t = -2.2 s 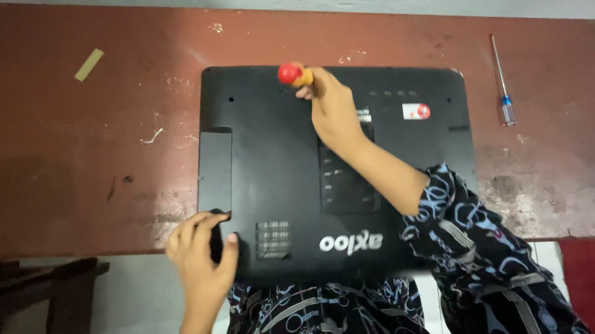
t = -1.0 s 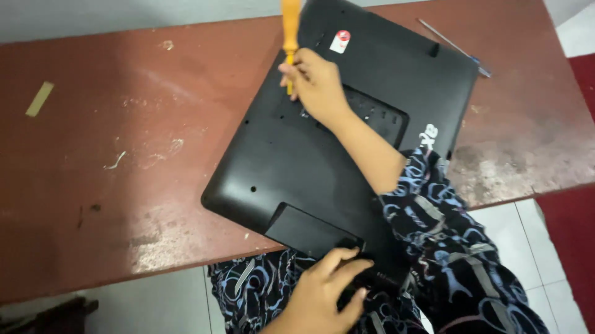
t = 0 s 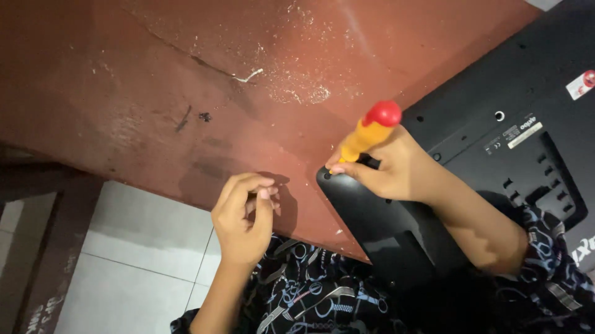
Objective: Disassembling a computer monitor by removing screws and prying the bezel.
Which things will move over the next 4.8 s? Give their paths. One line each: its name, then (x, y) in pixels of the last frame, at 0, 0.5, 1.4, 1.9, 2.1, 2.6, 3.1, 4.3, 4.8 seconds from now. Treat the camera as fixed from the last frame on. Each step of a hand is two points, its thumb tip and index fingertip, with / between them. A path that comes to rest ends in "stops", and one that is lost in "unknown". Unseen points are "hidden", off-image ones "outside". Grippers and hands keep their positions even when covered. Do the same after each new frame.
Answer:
yellow screwdriver with red cap: (363, 137) (359, 172) (331, 175) (320, 148) (312, 144) (326, 161) (318, 157) (342, 152) (337, 153)
left hand: (261, 187)/(273, 182) (266, 184)/(277, 183) (364, 196)/(339, 151) (330, 157)/(328, 150) (327, 155)/(320, 149) (342, 169)/(317, 154) (326, 165)/(325, 163) (323, 158)/(324, 147) (329, 154)/(330, 153)
right hand: (334, 173)/(335, 168) (339, 182)/(334, 181) (321, 191)/(329, 174) (327, 161)/(320, 160) (332, 163)/(318, 149) (332, 163)/(329, 170) (330, 166)/(328, 168) (326, 166)/(316, 155) (335, 156)/(320, 129)

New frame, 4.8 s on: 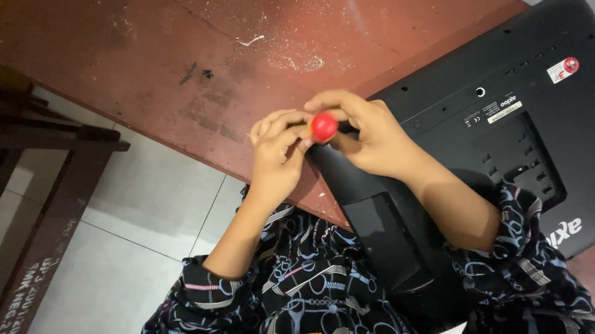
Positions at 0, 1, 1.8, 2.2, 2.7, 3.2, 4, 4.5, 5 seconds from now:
yellow screwdriver with red cap: (321, 129) (348, 105) (344, 123) (341, 111) (326, 120) (344, 126) (382, 58) (389, 45) (401, 44)
small black screw: hidden hidden hidden hidden hidden hidden hidden (299, 125) (178, 67)
left hand: (316, 137)/(317, 135) (316, 139)/(311, 136) (324, 144)/(318, 124) (323, 137)/(312, 136) (328, 138)/(314, 130) (326, 137)/(316, 129) (319, 151)/(308, 130) (298, 135)/(290, 129) (182, 74)/(175, 68)
right hand: (319, 133)/(306, 103) (323, 130)/(322, 125) (319, 145)/(305, 100) (317, 141)/(316, 126) (309, 143)/(311, 131) (310, 144)/(305, 119) (343, 98)/(362, 46) (350, 84)/(369, 35) (369, 84)/(380, 36)

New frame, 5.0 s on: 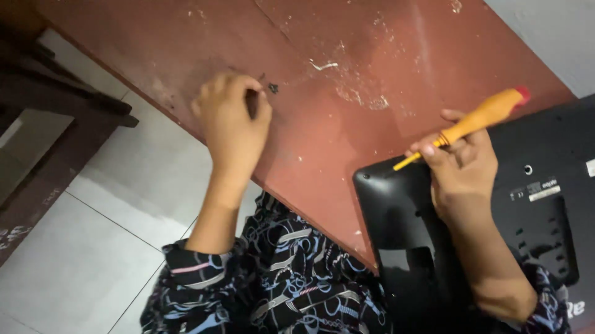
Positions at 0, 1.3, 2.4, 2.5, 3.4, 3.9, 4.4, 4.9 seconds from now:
black Axioo monitor: (511, 227) (511, 227) (540, 221) (545, 209) (538, 199) stops
yellow screwdriver with red cap: (467, 126) (449, 137) outside outside outside outside (539, 203) (545, 122)
left hand: (263, 98)/(259, 91) (271, 97)/(265, 93) (462, 217)/(455, 156) (462, 204)/(435, 136) (407, 177)/(405, 154) unknown
right hand: (428, 151)/(447, 114) (410, 150)/(440, 116) outside outside (572, 122)/(583, 121) (571, 144)/outside (523, 193)/(550, 177) (560, 151)/(583, 130)

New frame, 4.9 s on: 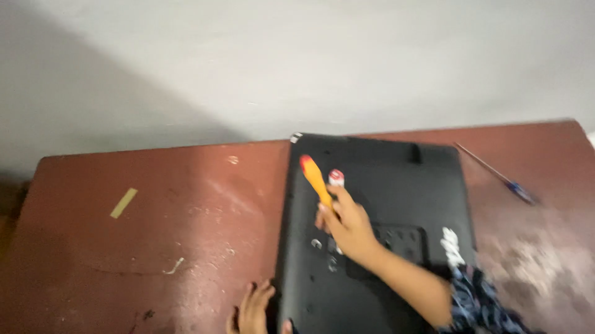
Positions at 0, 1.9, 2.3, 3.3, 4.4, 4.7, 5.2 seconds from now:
black Axioo monitor: (377, 250) (315, 264) (371, 308) (287, 232) (322, 219) (320, 212) (313, 206)
black monitor front bezel: hidden hidden hidden (333, 279) (328, 284) (326, 265) (320, 260)
yellow screwdriver with red cap: (320, 188) (515, 250) stops
flathead screwdriver with clear blue handle: (499, 176) (499, 176) (499, 176) (499, 176) (499, 176) (499, 176) (504, 190)
right hand: (325, 208)/(324, 187) (435, 206)/(434, 194) (511, 220)/(502, 185) (425, 172)/(436, 159) (454, 196)/(458, 189) (475, 175)/(473, 175) (524, 188)/(520, 187)

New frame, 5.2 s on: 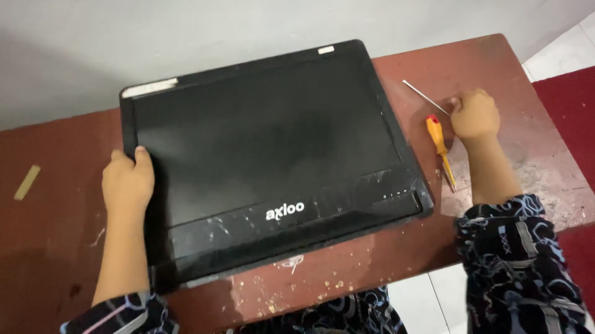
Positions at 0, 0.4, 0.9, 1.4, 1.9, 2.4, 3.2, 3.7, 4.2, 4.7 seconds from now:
black Axioo monitor: (268, 162) (274, 165) (263, 160) (274, 164) (274, 164) (274, 164) (285, 155) (271, 160) (272, 163) (283, 158)
black monitor front bezel: (285, 212) (286, 209) (283, 206) (290, 209) (290, 209) (290, 209) (319, 184) (309, 178) (304, 178) (312, 176)
flathead screwdriver with clear blue handle: (443, 110) (454, 109) (437, 255) (438, 263) (423, 265) (407, 262) (434, 190) (368, 252) (342, 260) (340, 253)
left hand: (139, 152)/(131, 164) (138, 151)/(116, 134) (363, 239)/(355, 216) (363, 233)/(356, 222) (362, 237)/(354, 231) (360, 248)/(357, 239) (243, 290)/(234, 270) (245, 278)/(235, 264) (247, 272)/(238, 266) (248, 270)/(239, 265)
right hand: (457, 104)/(455, 104) (467, 121)/(461, 116) (447, 282)/(445, 256) (454, 283)/(444, 262) (428, 290)/(431, 264) (408, 285)/(412, 264) (438, 225)/(433, 197) (370, 287)/(361, 259) (352, 292)/(346, 261) (356, 272)/(335, 253)

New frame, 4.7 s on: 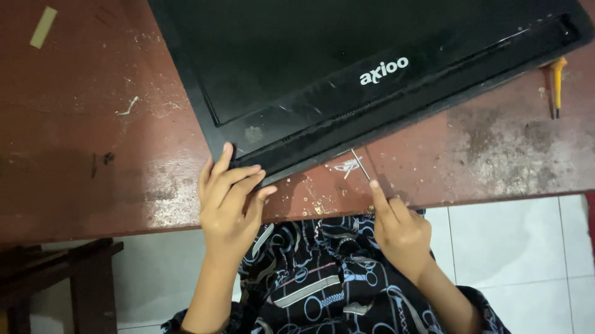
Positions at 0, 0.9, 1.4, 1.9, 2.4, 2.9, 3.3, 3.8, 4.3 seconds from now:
black Axioo monitor: (349, 39) (349, 44) (352, 47) (352, 43) (360, 35) (335, 48) (330, 66) (331, 92) (347, 99)
black monitor front bezel: (384, 71) (378, 74) (376, 76) (372, 76) (386, 49) (378, 95) (372, 115) (361, 147) (379, 153)
flathead screwdriver with clear blue handle: (371, 181) (338, 214) (307, 208) (291, 197) (289, 195) (297, 237) (567, 33) (527, 122) (548, 116)
left hand: (275, 180)/(266, 174) (271, 183)/(258, 176) (274, 193)/(259, 184) (272, 203)/(205, 154) (214, 189)/(199, 143) (222, 183)/(202, 153) (196, 160)/(179, 133) (198, 148)/(179, 115) (207, 176)/(183, 146)
right hand: (388, 202)/(371, 178) (370, 239)/(357, 222) (335, 236)/(313, 208) (315, 216)/(295, 194) (311, 210)/(294, 197) (334, 250)/(313, 228) (539, 58)/(538, 52) (508, 145)/(517, 133) (535, 144)/(540, 133)

